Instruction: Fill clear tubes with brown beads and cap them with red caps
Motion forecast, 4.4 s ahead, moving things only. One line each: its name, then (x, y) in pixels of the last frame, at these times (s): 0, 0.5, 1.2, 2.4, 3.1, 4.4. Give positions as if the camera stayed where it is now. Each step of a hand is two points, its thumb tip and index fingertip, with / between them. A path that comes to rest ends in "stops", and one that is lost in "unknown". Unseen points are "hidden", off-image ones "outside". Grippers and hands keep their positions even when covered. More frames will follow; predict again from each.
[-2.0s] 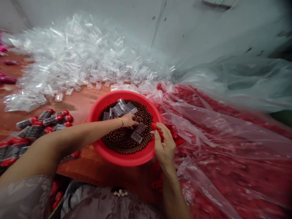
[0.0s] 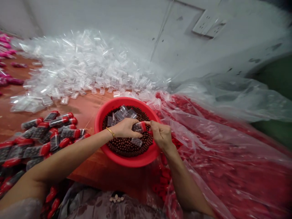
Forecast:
clear plastic tube: (138, 127) (135, 135) hidden hidden hidden hidden
red cap: (144, 127) (140, 135) hidden hidden hidden hidden
clear plastic tube: (147, 129) (147, 129) (147, 129) (137, 131) (143, 127) (137, 125)
red cap: hidden hidden hidden (153, 129) (157, 126) (142, 123)
left hand: (142, 136)/(139, 131) (135, 139)/(133, 134) (89, 127)/(92, 118) (140, 128)/(138, 130) (144, 133)/(145, 128) (142, 130)/(139, 128)
right hand: (148, 123)/(140, 123) (139, 116)/(132, 112) (163, 145)/(157, 140) (155, 131)/(154, 130) (156, 129)/(153, 122) (145, 131)/(141, 120)

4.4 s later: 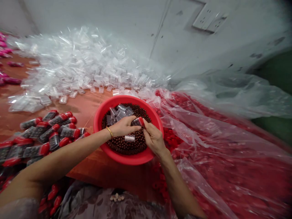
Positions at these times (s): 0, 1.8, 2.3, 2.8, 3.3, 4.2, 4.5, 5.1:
clear plastic tube: (136, 123) (53, 132) stops
red cap: (141, 122) (61, 127) stops
clear plastic tube: (130, 138) (130, 138) (129, 134) (140, 124) (146, 120) (141, 124) (140, 127) (142, 127)
red cap: hidden hidden hidden (170, 145) (178, 136) (153, 124) (148, 124) (151, 122)
left hand: (141, 128)/(138, 127) (121, 134)/(127, 135) (127, 137)/(124, 134) (143, 129)/(140, 131) (147, 125)/(145, 123) (140, 128)/(142, 129) (138, 130)/(140, 131) (143, 134)/(142, 131)
right hand: (145, 129)/(140, 118) (165, 149)/(167, 147) (165, 149)/(167, 144) (167, 147)/(168, 142) (170, 135)/(174, 133) (149, 128)/(148, 127) (142, 126)/(141, 125) (150, 119)/(151, 117)

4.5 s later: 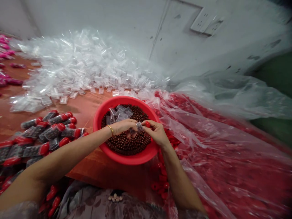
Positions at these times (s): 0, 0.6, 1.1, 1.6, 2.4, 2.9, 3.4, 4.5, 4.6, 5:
clear plastic tube: (139, 127) (140, 127) (137, 121) (136, 124) (136, 136) (111, 126) hidden hidden hidden hidden
red cap: (147, 124) (149, 122) (142, 117) (141, 122) (140, 136) (115, 124) hidden hidden hidden hidden
left hand: (137, 130)/(138, 131) (142, 133)/(141, 131) (141, 127)/(140, 125) (139, 131)/(138, 128) (136, 141)/(135, 138) (118, 130)/(114, 128) (86, 124)/(87, 117) (121, 136)/(131, 139) (122, 136)/(130, 140) (126, 143)/(127, 149)
right hand: (141, 126)/(140, 125) (149, 119)/(150, 117) (145, 122)/(147, 122) (144, 129)/(141, 125) (139, 120)/(134, 115) (170, 131)/(164, 130) (165, 144)/(165, 144) (149, 131)/(145, 129) stops

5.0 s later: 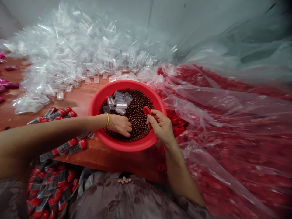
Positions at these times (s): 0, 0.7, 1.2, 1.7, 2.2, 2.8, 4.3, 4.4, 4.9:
clear plastic tube: (126, 129) (125, 128) (142, 111) (137, 110) (135, 114) (134, 116) (135, 116) (135, 119) (134, 121)
red cap: (147, 111) (148, 111) (154, 110) (155, 107) (145, 110) (144, 108) (140, 115) (139, 118) (139, 121)
left hand: (126, 131)/(128, 136) (127, 128)/(124, 128) (144, 115)/(141, 112) (140, 115)/(140, 110) (138, 120)/(139, 116) (132, 122)/(135, 121) (136, 123)/(136, 122) (137, 125)/(136, 124) (136, 126)/(136, 123)
right hand: (148, 116)/(145, 115) (149, 116)/(146, 114) (155, 114)/(151, 113) (156, 112)/(153, 110) (137, 114)/(137, 108) (135, 115)/(135, 113) (147, 102)/(137, 106) (151, 96)/(135, 99) (142, 100)/(129, 93)

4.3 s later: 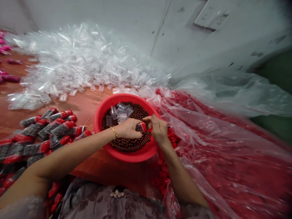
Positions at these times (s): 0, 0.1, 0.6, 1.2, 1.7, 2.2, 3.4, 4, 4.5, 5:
clear plastic tube: (139, 128) (138, 130) (136, 132) (131, 132) (132, 132) (132, 132) hidden hidden hidden hidden
red cap: (144, 127) (142, 129) (141, 132) (136, 131) (137, 129) (134, 126) hidden hidden hidden hidden
red cap: hidden hidden hidden hidden hidden hidden hidden (175, 143) (149, 135) (153, 133)
left hand: (140, 134)/(139, 133) (140, 136)/(138, 135) (138, 137)/(138, 134) (136, 138)/(135, 134) (132, 138)/(135, 132) (133, 133)/(137, 131) unknown
right hand: (153, 117)/(141, 119) (156, 113)/(139, 112) (149, 114)/(135, 106) (168, 138)/(164, 135) (129, 140)/(137, 121) (126, 136)/(135, 118) (161, 153)/(161, 147) (172, 139)/(176, 142) (150, 133)/(150, 133) (156, 133)/(155, 132)

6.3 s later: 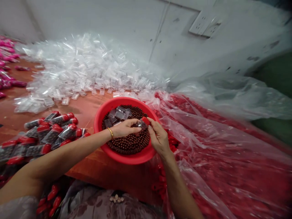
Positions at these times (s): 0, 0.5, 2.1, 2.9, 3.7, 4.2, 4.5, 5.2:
red cap: (146, 121) (141, 125) hidden hidden hidden hidden hidden hidden
clear plastic tube: hidden hidden hidden (131, 120) (140, 121) (139, 126) (140, 127) (136, 133)
red cap: hidden hidden hidden (156, 127) (159, 127) (153, 125) (146, 124) (142, 132)
left hand: (144, 131)/(143, 128) (141, 133)/(137, 129) unknown
right hand: (150, 127)/(146, 117) (144, 134)/(141, 120) (166, 145)/(165, 145) (153, 129)/(152, 127) (156, 129)/(155, 127) (155, 127)/(150, 124) (148, 127)/(144, 121) (143, 137)/(140, 127)

